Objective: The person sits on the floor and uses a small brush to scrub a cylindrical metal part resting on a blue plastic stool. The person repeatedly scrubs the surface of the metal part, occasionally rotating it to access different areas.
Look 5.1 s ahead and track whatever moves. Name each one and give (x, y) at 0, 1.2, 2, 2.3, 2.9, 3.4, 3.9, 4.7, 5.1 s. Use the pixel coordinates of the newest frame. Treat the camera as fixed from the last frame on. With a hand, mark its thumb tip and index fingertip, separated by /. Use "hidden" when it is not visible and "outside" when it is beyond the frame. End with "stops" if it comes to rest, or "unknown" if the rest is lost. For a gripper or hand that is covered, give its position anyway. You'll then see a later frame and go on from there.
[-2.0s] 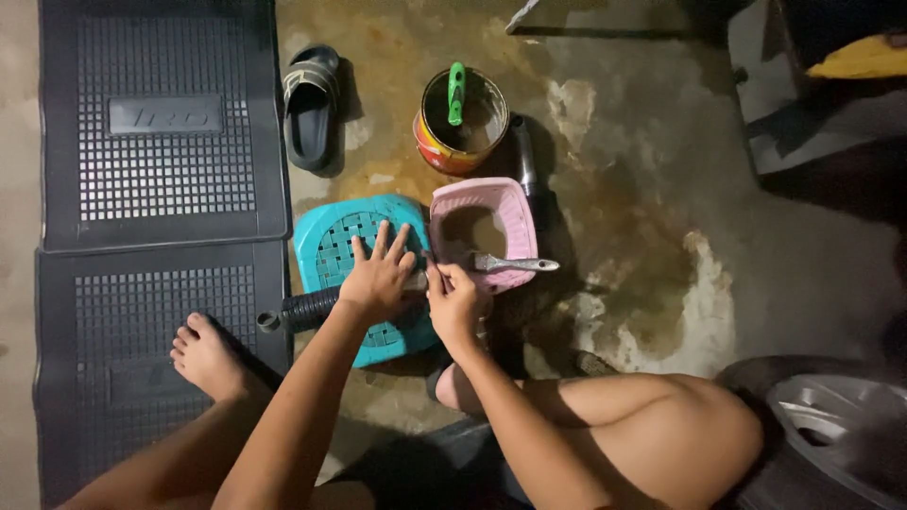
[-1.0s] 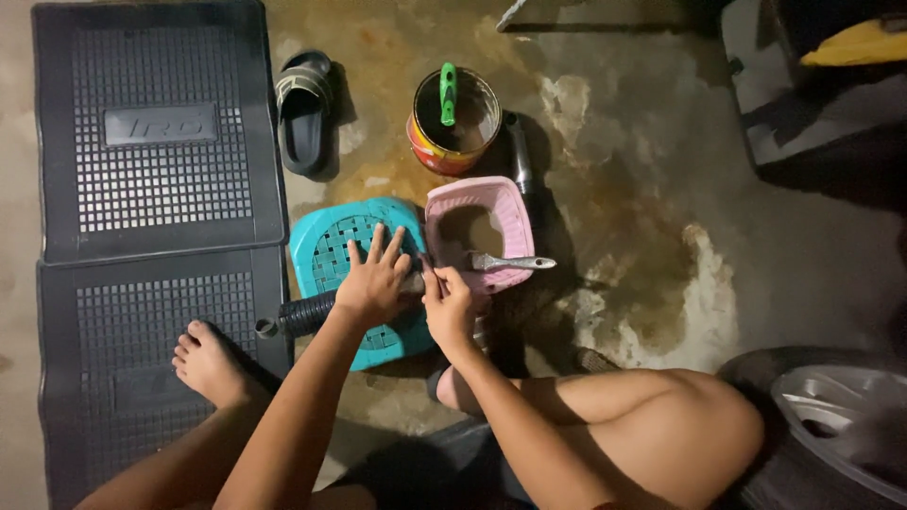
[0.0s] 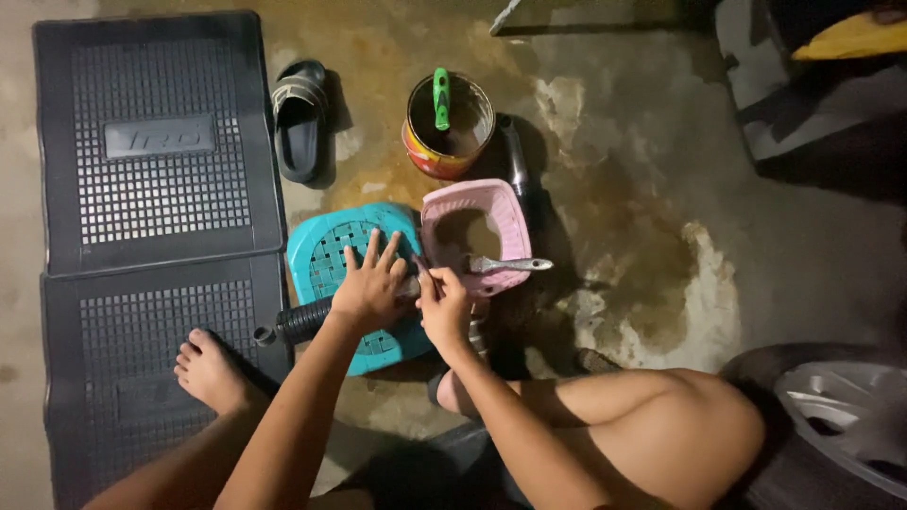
shock absorber with black spring: (349, 307) (352, 307) (352, 308) (352, 303) (392, 300) (410, 306) (409, 308) (340, 304) (333, 329)
maroon abrasive pad: (424, 272) (455, 285) (456, 282) (483, 276) (520, 283) (553, 309) (563, 307) (485, 274) (446, 285)
left hand: (410, 305)/(399, 272) (415, 305)/(424, 284) (413, 301)/(435, 276) (403, 303)/(400, 274) (441, 323)/(445, 282) (454, 344)/(469, 295) (459, 340)/(472, 300) (402, 308)/(420, 275) (381, 324)/(395, 291)
right hand: (423, 274)/(424, 275) (460, 300)/(463, 291) (459, 296)/(466, 288) (479, 283)/(483, 277) (517, 297)/(515, 282) (547, 333)/(545, 307) (561, 332)/(555, 305) (484, 283)/(485, 271) (436, 285)/(435, 272)

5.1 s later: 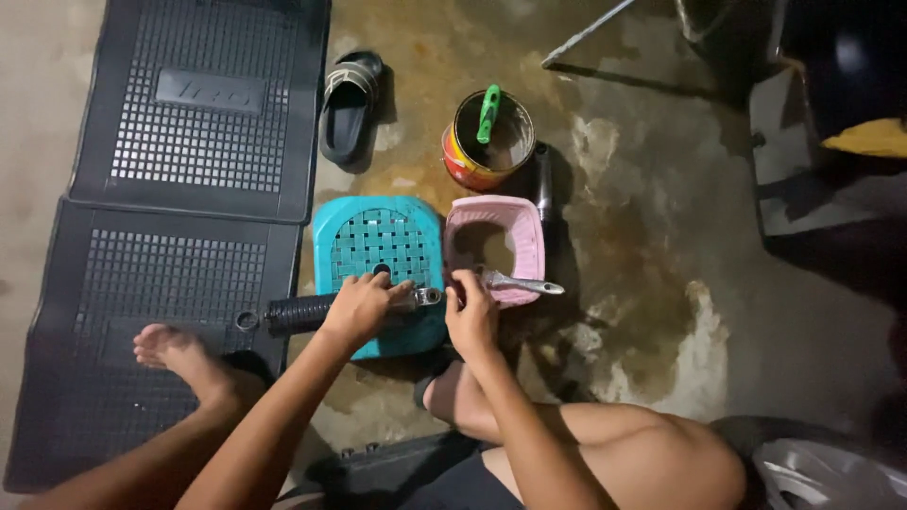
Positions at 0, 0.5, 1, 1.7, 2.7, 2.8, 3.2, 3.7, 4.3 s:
maroon abrasive pad: (459, 289) (435, 308) (444, 308) (427, 320) (438, 314) (442, 312) (442, 313) (448, 314) (433, 317)
left hand: (387, 314)/(407, 285) (389, 319)/(410, 290) (398, 322)/(401, 297) stops
right hand: (450, 287)/(452, 274) (440, 318)/(433, 312) (444, 315)/(442, 306) (432, 332)/(422, 323) (438, 323)/(427, 312) (442, 318)/(437, 308) (442, 316)/(438, 305) (441, 315)/(440, 304) (435, 326)/(429, 319)

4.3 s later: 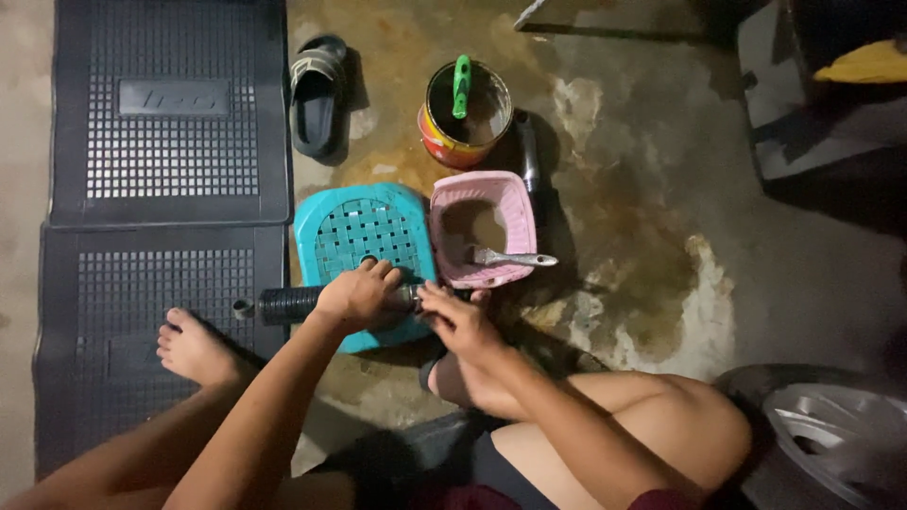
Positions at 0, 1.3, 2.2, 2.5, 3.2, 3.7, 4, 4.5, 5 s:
right hand: (428, 314)/(421, 307) (436, 304)/(431, 292) (430, 303)/(434, 295) (431, 306)/(429, 294) (425, 305)/(428, 295) (421, 311)/(424, 299) (420, 326)/(416, 313) (428, 321)/(422, 310) (430, 313)/(428, 301)

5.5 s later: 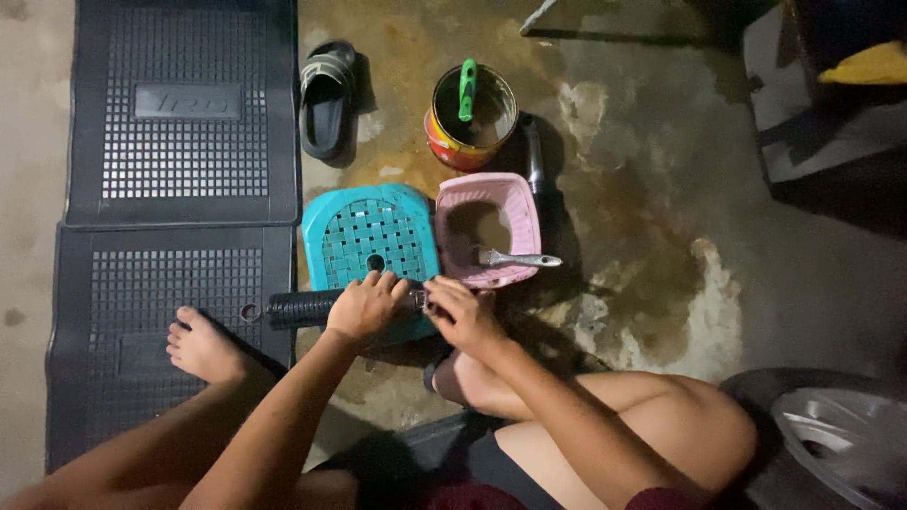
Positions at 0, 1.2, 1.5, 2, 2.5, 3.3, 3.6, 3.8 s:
shock absorber with black spring: (339, 306) (343, 307) (343, 307) (341, 308) (350, 303) (403, 309) (387, 313) (384, 313)
maroon abrasive pad: (429, 306) (474, 280) (454, 307) (436, 321) (494, 272) (571, 306) (580, 327) (583, 323)
left hand: (398, 303)/(401, 290) (402, 303)/(402, 290) (402, 302)/(402, 291) (399, 309)/(401, 295) (408, 305)/(403, 280) (480, 346)/(489, 299) (478, 328)/(496, 312) (476, 328)/(495, 309)
right hand: (431, 310)/(429, 300) (464, 276)/(469, 268) (438, 307)/(443, 297) (429, 326)/(426, 315) (487, 265)/(488, 267) (565, 330)/(564, 312) (570, 348)/(566, 333) (570, 344)/(569, 329)

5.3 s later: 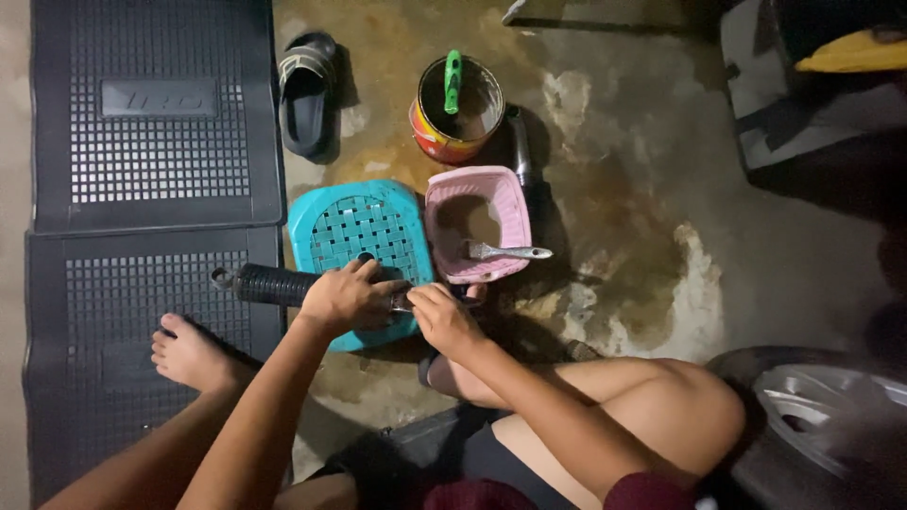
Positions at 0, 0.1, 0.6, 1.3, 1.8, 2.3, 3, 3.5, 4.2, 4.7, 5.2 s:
maroon abrasive pad: (417, 302) (424, 305) (410, 303) (405, 306) (404, 310) (403, 316) (402, 316) (400, 318) (402, 310) (404, 306) (414, 290)
right hand: (414, 305)/(406, 296) (424, 311)/(414, 303) (413, 312)/(404, 296) (416, 322)/(400, 309) (413, 329)/(398, 320) (411, 334)/(396, 327) (407, 333)/(394, 330) (406, 334)/(393, 332) (394, 346)/(400, 322) (400, 343)/(408, 320) (407, 319)/(417, 311)

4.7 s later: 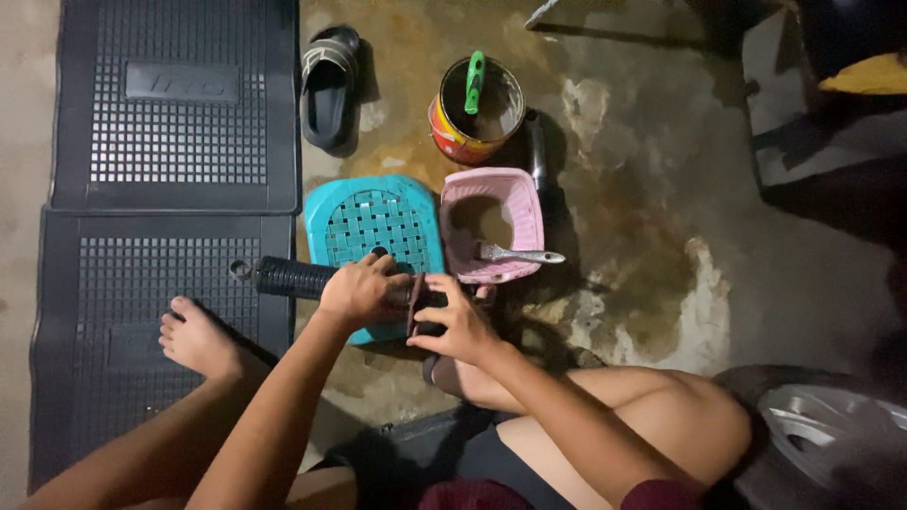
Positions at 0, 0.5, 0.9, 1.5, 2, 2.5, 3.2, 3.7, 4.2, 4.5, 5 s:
maroon abrasive pad: (415, 305) (425, 289) (429, 282) (429, 289) (434, 290) (437, 296) stops
right hand: (409, 341)/(418, 319) (417, 317)/(427, 310) (427, 297)/(437, 287) (432, 292)/(426, 279) (435, 291)/(428, 278) (447, 296)/(432, 279) (437, 305)/(443, 273) (434, 307)/(436, 267) (442, 298)/(449, 254) (432, 303)/(439, 254) (429, 300)/(436, 254)

